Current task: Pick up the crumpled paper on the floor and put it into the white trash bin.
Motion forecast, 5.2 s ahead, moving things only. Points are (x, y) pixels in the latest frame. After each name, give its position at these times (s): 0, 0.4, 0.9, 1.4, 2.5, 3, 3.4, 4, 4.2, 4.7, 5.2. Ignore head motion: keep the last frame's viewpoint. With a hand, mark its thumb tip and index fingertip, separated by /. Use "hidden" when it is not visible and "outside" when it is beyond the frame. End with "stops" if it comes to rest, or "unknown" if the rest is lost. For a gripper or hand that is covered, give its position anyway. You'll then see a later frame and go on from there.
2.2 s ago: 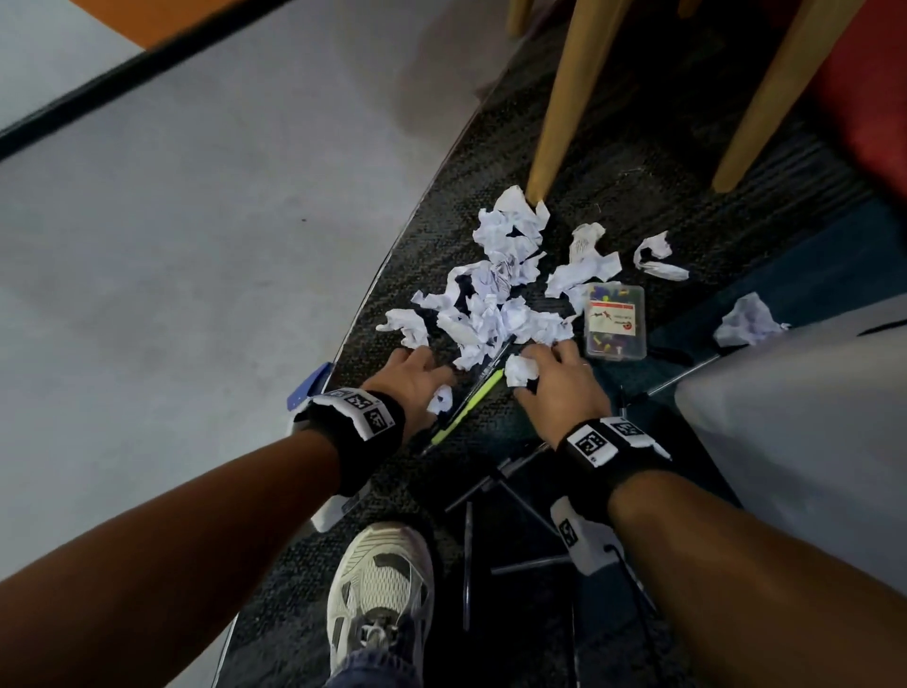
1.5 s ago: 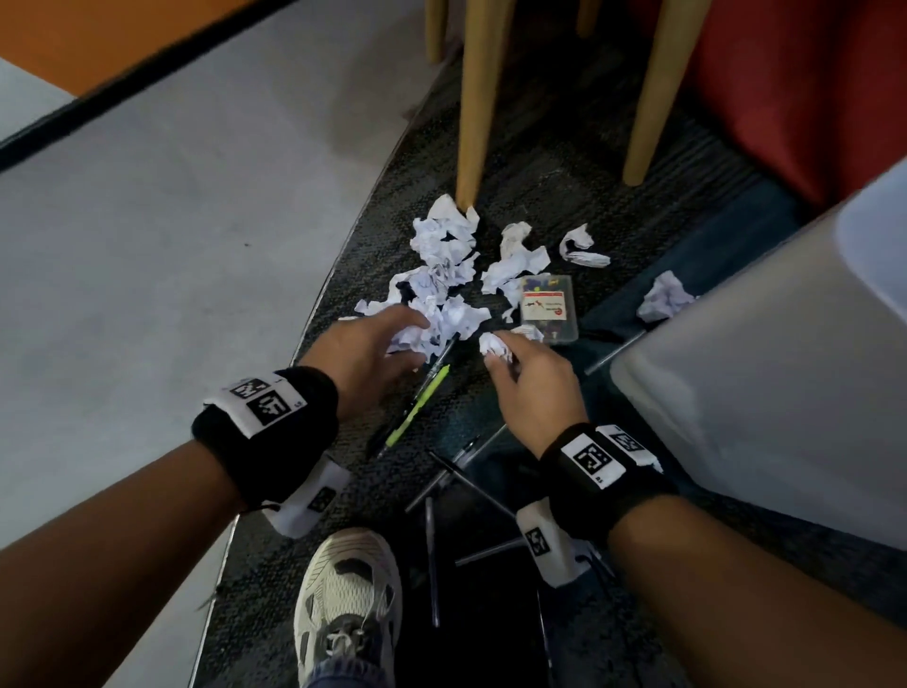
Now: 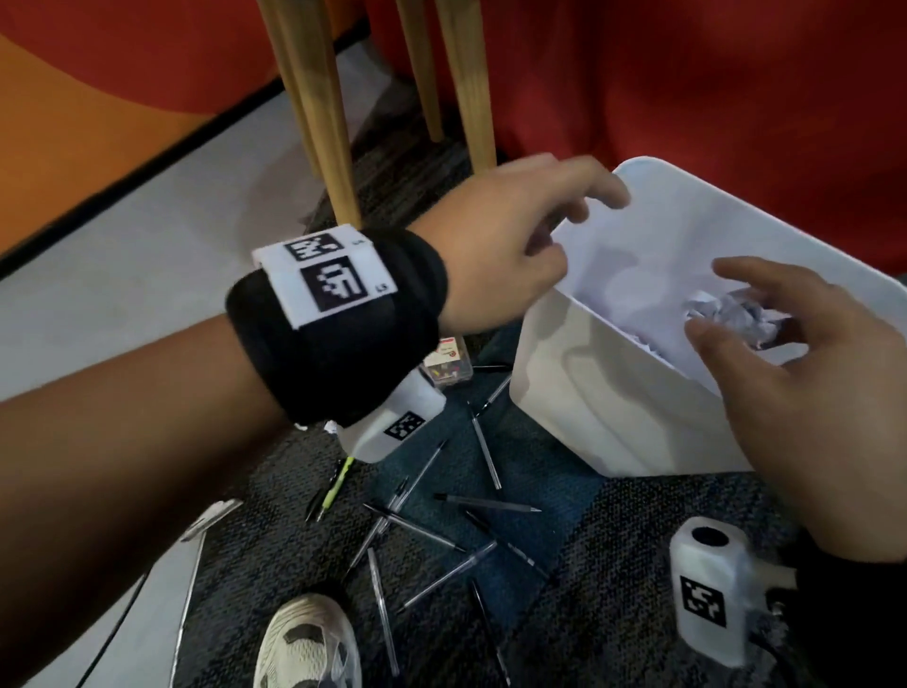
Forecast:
crumpled white paper: (335, 403) (335, 403) (335, 403) (345, 401) (372, 343) (608, 205) (641, 247) hidden hidden hidden hidden
crumpled white paper: (394, 383) (394, 383) (394, 383) (394, 383) (446, 387) (691, 278) hidden hidden hidden hidden hidden
crumpled white paper: (277, 405) (277, 405) (277, 405) (277, 405) (277, 405) (277, 405) (277, 405) (277, 405) (277, 405) (277, 405) (295, 408)
crumpled white paper: hidden hidden hidden hidden hidden hidden hidden (344, 406) (344, 406) (344, 406) (357, 430)
left hand: (551, 245)/(622, 196) (336, 306)/(366, 283) (314, 407)/(319, 392) (332, 410)/(344, 358) (374, 344)/(372, 315) (609, 216)/(608, 151) (640, 259)/(642, 212) (454, 279)/(449, 254) (332, 343)/(324, 332) (252, 429)/(250, 415) (297, 453)/(311, 411)
right hand: (694, 315)/(720, 252) (619, 317)/(614, 275) (409, 425)/(397, 420) (401, 439)/(387, 391) (459, 387)/(425, 371) (654, 277)/(652, 223) (649, 289)/(633, 295) (588, 312)/(584, 277) (416, 389)/(397, 377) (315, 455)/(303, 451) (363, 440)/(352, 429)

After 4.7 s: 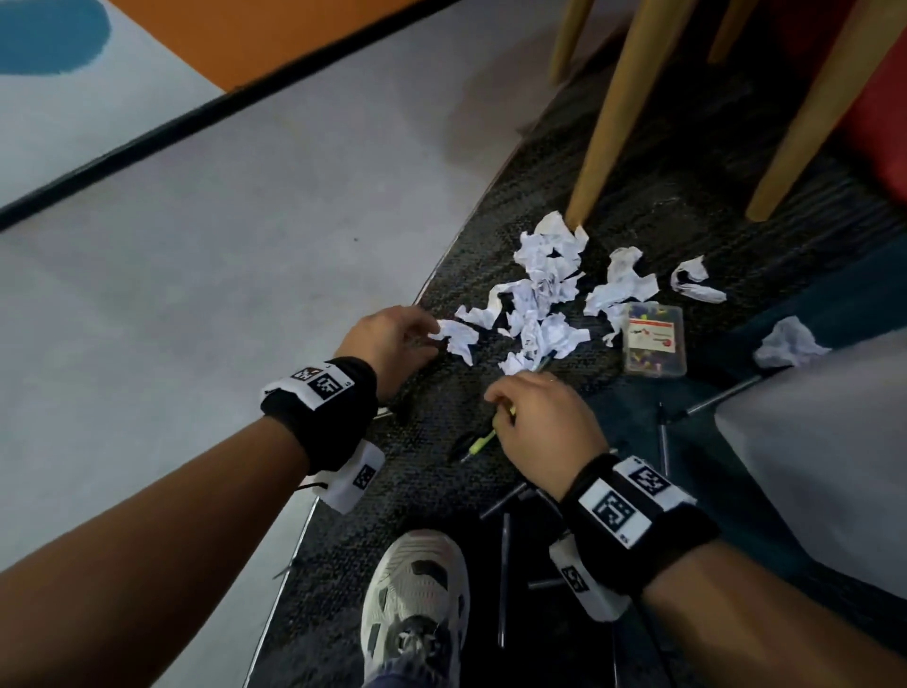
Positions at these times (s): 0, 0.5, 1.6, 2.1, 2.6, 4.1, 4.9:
crumpled white paper: (456, 338) (463, 338) (884, 321) outside hidden hidden hidden
crumpled white paper: (522, 360) (529, 390) outside hidden hidden hidden hidden
crumpled white paper: (560, 338) (560, 338) hidden hidden hidden (555, 349) outside
small crumpled white paper: (513, 325) (513, 325) hidden hidden hidden (506, 340) (693, 353)
left hand: (435, 351)/(435, 335) (455, 386)/(478, 347) (854, 339)/(897, 315) outside outside (501, 389)/(517, 378) (714, 373)/(695, 345)
right hand: (498, 406)/(483, 396) (528, 400)/(517, 383) outside outside outside (587, 370)/(566, 349) outside

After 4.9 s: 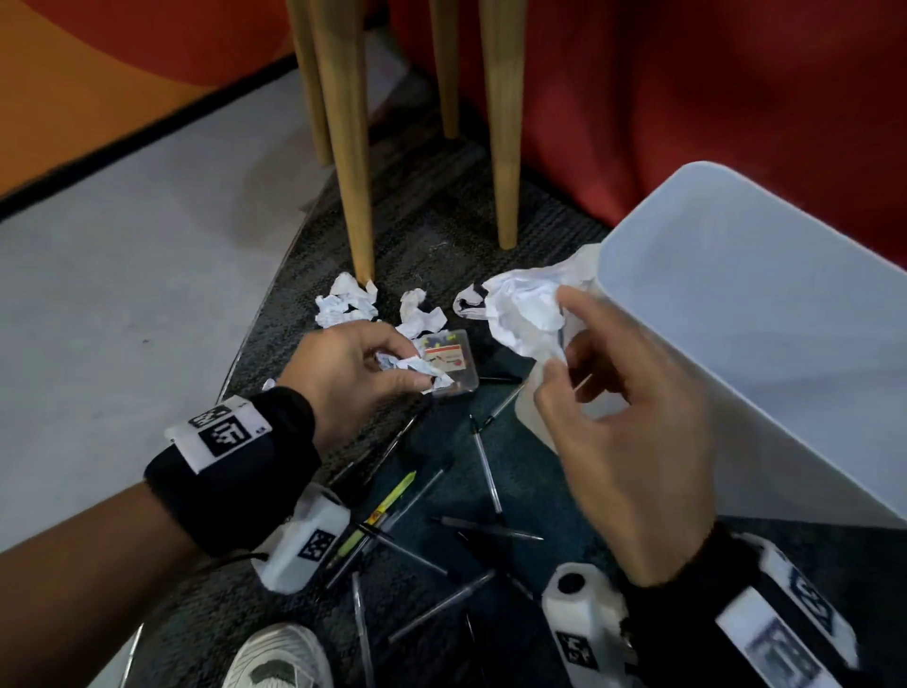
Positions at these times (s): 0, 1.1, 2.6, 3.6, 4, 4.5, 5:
curled crumpled white paper: (469, 304) (469, 304) (469, 304) (492, 305) (482, 308) (497, 205) (791, 86)
crumpled white paper: hidden hidden (506, 334) (554, 310) (529, 319) (568, 272) outside
left hand: (433, 381)/(417, 362) (650, 278)/(677, 225) (457, 315)/(479, 305) (481, 333)/(481, 318) (469, 334)/(471, 322) (478, 252)/(492, 213) (735, 165)/(781, 116)
right hand: (551, 363)/(559, 292) (701, 402)/(706, 373) (503, 350)/(528, 327) (552, 326)/(563, 321) (542, 329)/(538, 336) (570, 293)/(563, 307) (893, 232)/outside

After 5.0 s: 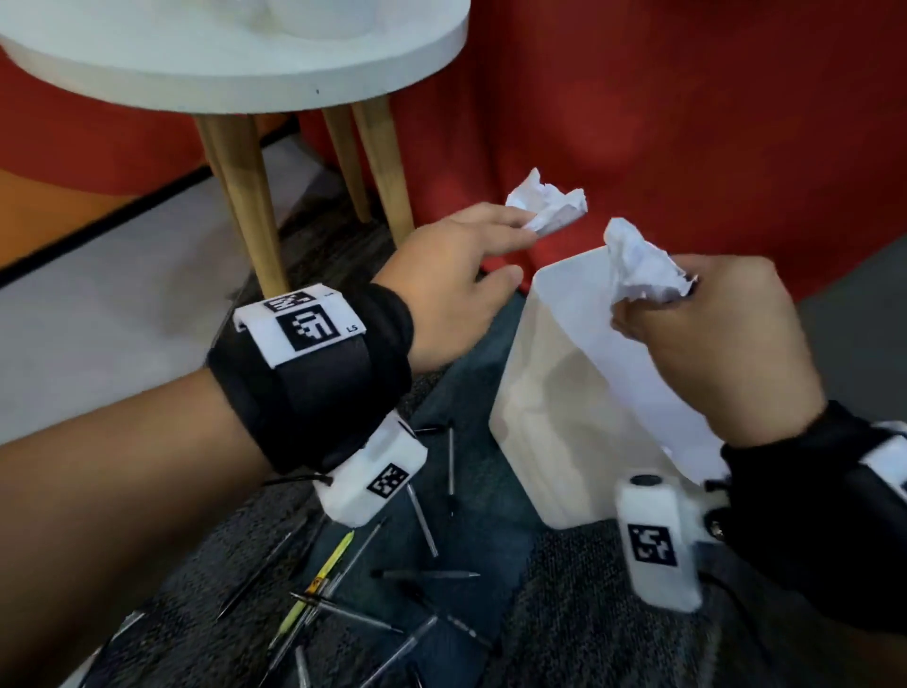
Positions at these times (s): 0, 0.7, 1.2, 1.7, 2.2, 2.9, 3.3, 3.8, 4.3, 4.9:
crumpled white paper: (250, 448) (250, 448) (250, 448) (250, 448) (250, 448) (246, 465) (247, 473) (247, 485) (377, 419) (620, 294)
small crumpled white paper: (336, 416) (336, 416) (336, 416) (336, 416) (336, 416) (342, 428) (345, 434) (325, 420) (403, 354) (649, 368)
left hand: (514, 259)/(540, 225) (585, 362)/(608, 356) (595, 393)/(616, 373) (359, 397)/(372, 392) (240, 495)/(255, 463) (209, 492)/(231, 459) (211, 466)/(235, 450) (199, 470)/(226, 458) (332, 299)/(358, 300) (603, 303)/(657, 259)
right hand: (622, 291)/(667, 327) (658, 360)/(639, 336) (625, 306)/(598, 290) (445, 347)/(429, 337) (366, 436)/(366, 433) (354, 426)/(349, 423) (360, 423)/(353, 421) (330, 427)/(320, 416) (404, 349)/(397, 335) (651, 376)/(621, 358)

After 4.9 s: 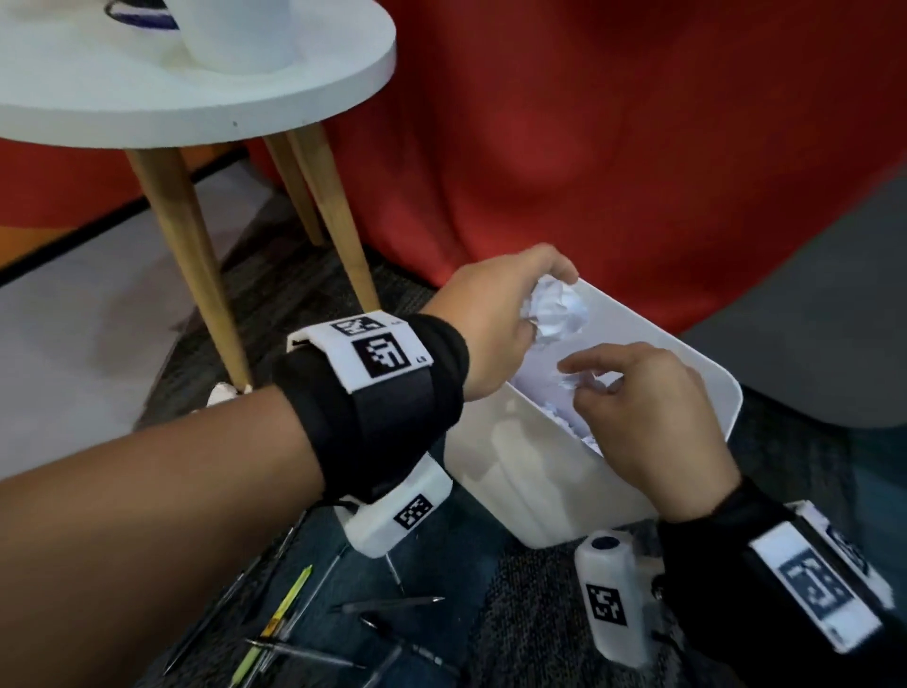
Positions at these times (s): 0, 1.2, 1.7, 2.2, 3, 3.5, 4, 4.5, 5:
tiny white paper scrap: (197, 526) (197, 526) (197, 526) (204, 528) (215, 530) (308, 407) (497, 302) (551, 357) hidden
small white paper scrap: (215, 492) (215, 492) (215, 492) (201, 490) (259, 519) (368, 398) (595, 368) hidden hidden
left hand: (529, 320)/(575, 275) (272, 412)/(258, 411) (161, 531)/(152, 537) (203, 552)/(206, 511) (211, 529)/(209, 532) (313, 411)/(306, 416) (501, 305)/(485, 300) (547, 353)/(560, 350) (517, 359)/(540, 338)
right hand: (583, 387)/(554, 371) (309, 457)/(299, 445) (237, 539)/(232, 536) (222, 531)/(203, 498) (275, 508)/(273, 512) (361, 396)/(362, 397) (573, 365)/(582, 358) (607, 357)/(597, 350) (565, 334)/(553, 325)

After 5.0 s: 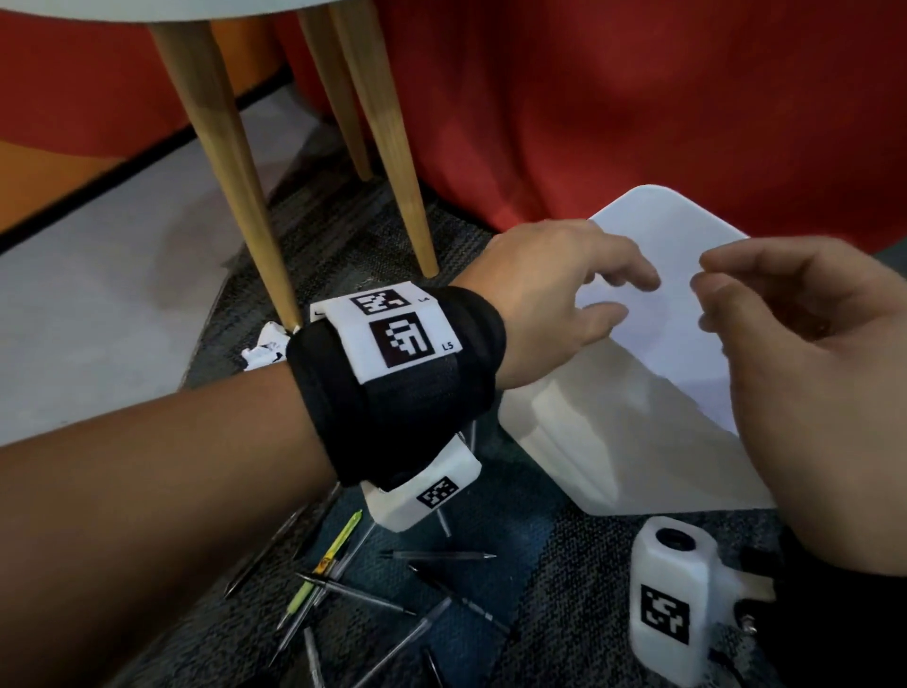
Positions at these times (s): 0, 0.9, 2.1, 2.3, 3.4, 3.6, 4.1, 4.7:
crumpled printed white paper: hidden (296, 389) (301, 384) (322, 371) (661, 253) (666, 261) hidden hidden
crumpled white paper: (331, 368) (331, 368) (371, 360) (383, 336) (701, 349) hidden hidden hidden
left hand: (627, 302)/(660, 277) (296, 433)/(306, 374) (309, 424)/(309, 409) (330, 397)/(334, 379) (674, 316)/(731, 146) (667, 319)/(701, 214) (668, 291)/(679, 229) (283, 325)/(296, 324)
right hand: (716, 267)/(706, 251) (355, 404)/(347, 396) (368, 371)/(378, 355) (382, 349)/(386, 340) (688, 357)/(748, 291) (721, 344)/(762, 287) (778, 317)/(813, 252) (381, 355)/(361, 336)

